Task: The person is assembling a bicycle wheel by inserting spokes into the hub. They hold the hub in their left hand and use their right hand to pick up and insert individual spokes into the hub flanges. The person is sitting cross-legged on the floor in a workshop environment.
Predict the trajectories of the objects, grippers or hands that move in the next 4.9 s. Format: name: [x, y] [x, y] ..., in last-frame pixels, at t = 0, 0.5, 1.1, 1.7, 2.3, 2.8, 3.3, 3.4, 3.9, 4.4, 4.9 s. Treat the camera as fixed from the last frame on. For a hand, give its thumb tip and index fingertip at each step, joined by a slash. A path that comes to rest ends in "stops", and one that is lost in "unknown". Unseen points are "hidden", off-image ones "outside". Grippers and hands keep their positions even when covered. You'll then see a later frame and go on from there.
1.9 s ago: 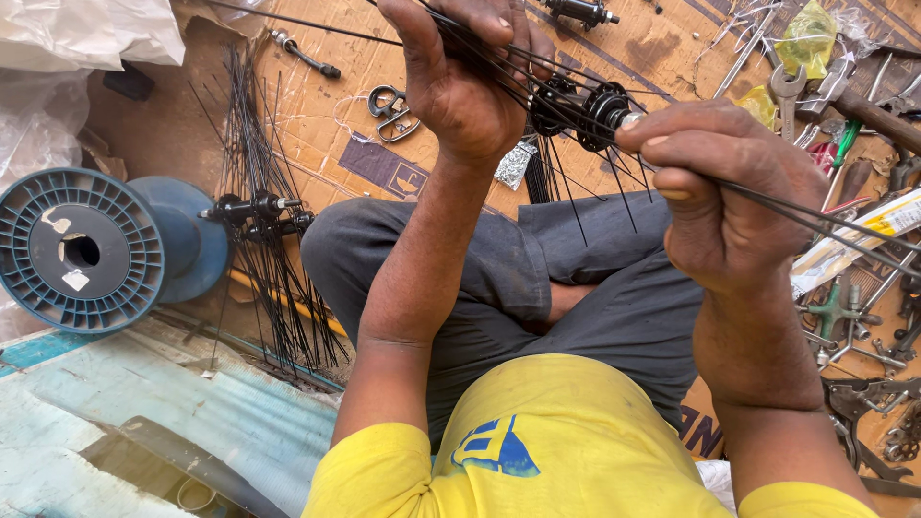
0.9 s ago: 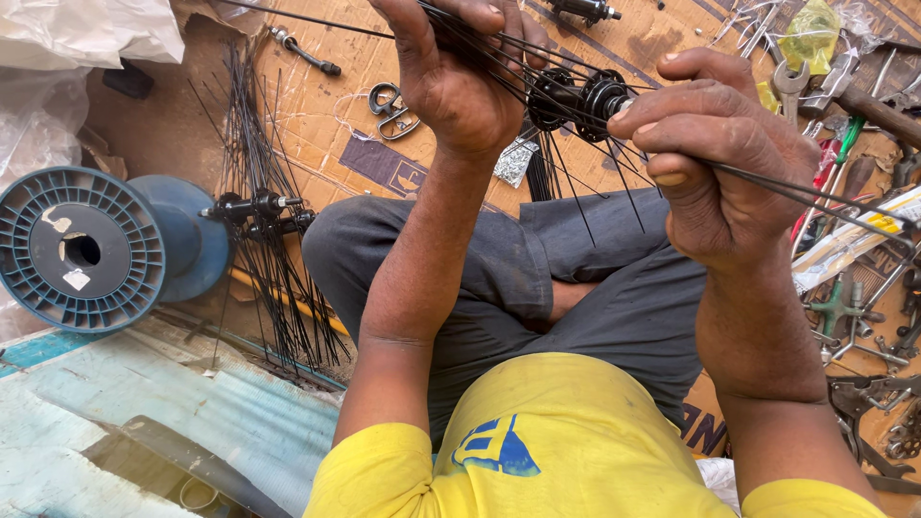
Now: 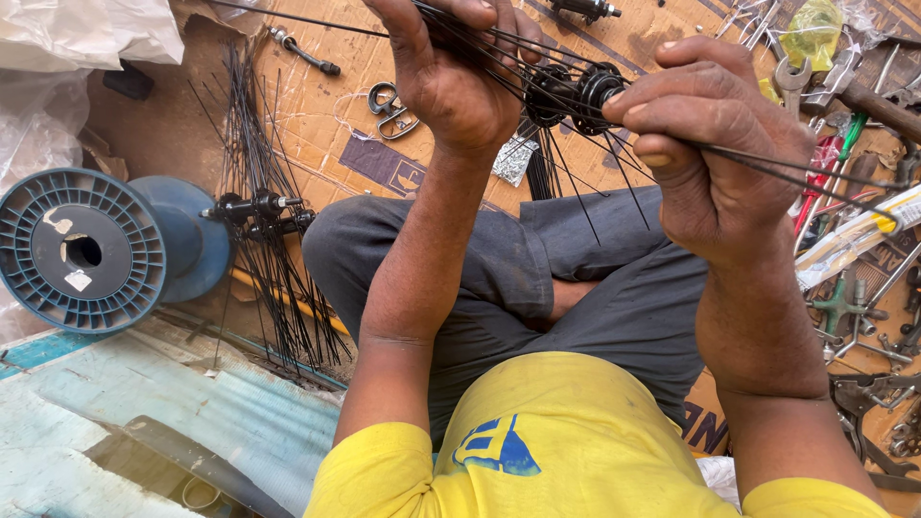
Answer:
black bicycle hub with spokes: [573, 96] [572, 98] [528, 82] [503, 71] [502, 73] [493, 78] [492, 112] [492, 117] [512, 97] [528, 60] [540, 81]
bunch of black spokes: hidden hidden hidden hidden hidden hidden [533, 126] [544, 133] [634, 75] [823, 50] [838, 169]
left hand: [370, 17]/[479, 28] [367, 16]/[470, 26] [396, 11]/[444, 11] outside outside/[389, 4] outside/[376, 6] unknown
right hand: [635, 142]/[637, 123] [604, 125]/[629, 69] [673, 83]/[671, 82] [570, 163]/[569, 155] [584, 136]/[584, 129] [573, 122]/[560, 109] [538, 131]/[546, 125] [540, 133]/[547, 128] [644, 75]/[636, 76] [859, 41]/[841, 39] [822, 179]/[825, 128]

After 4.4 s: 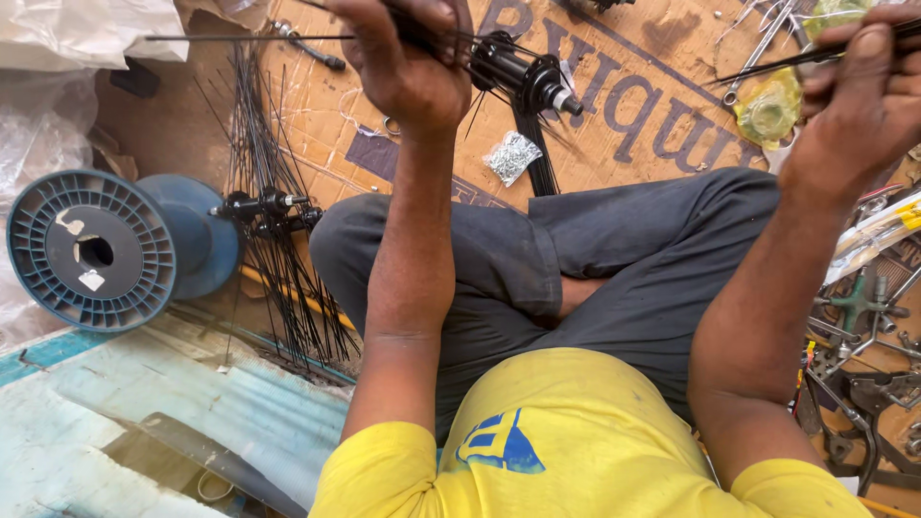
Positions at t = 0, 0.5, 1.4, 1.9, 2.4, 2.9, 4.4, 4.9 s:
black bicycle hub with spokes: [518, 75] [530, 96] [552, 125] [556, 119] [558, 114] [557, 110] stops
bunch of black spokes: [835, 52] [829, 194] [793, 184] [779, 169] [783, 81] [766, 70] [820, 139] [773, 127]
left hand: [342, 27]/[424, 25] [311, 14]/[412, 28] outside outside/[484, 0] outside outside outside/[464, 9] outside/[468, 8]
right hand: [873, 43]/[854, 41] [811, 204]/[817, 149] [768, 192]/[745, 148] [807, 190]/[777, 154] [848, 87]/[778, 91] [812, 66]/[760, 61] [843, 137]/[776, 126] [683, 110]/[688, 76]

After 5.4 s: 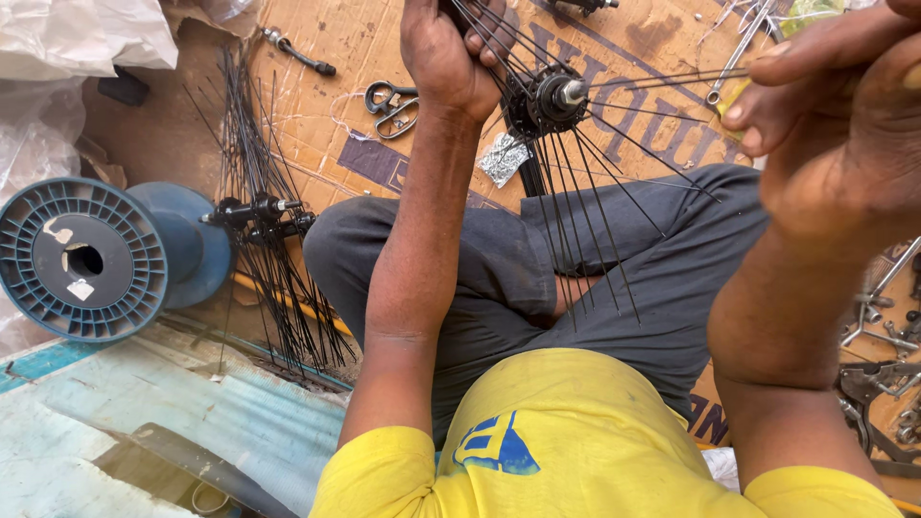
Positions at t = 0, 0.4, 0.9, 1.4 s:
black bicycle hub with spokes: [548, 99] [550, 99] [550, 96] [531, 70]
bunch of black spokes: [806, 66] [773, 61] hidden hidden
left hand: outside/[463, 3] outside/[463, 1] outside/[453, 3] [434, 8]/[476, 22]
right hand: [860, 86]/[822, 34] [747, 78]/[710, 47] [638, 106]/[647, 93] [670, 112]/[669, 99]

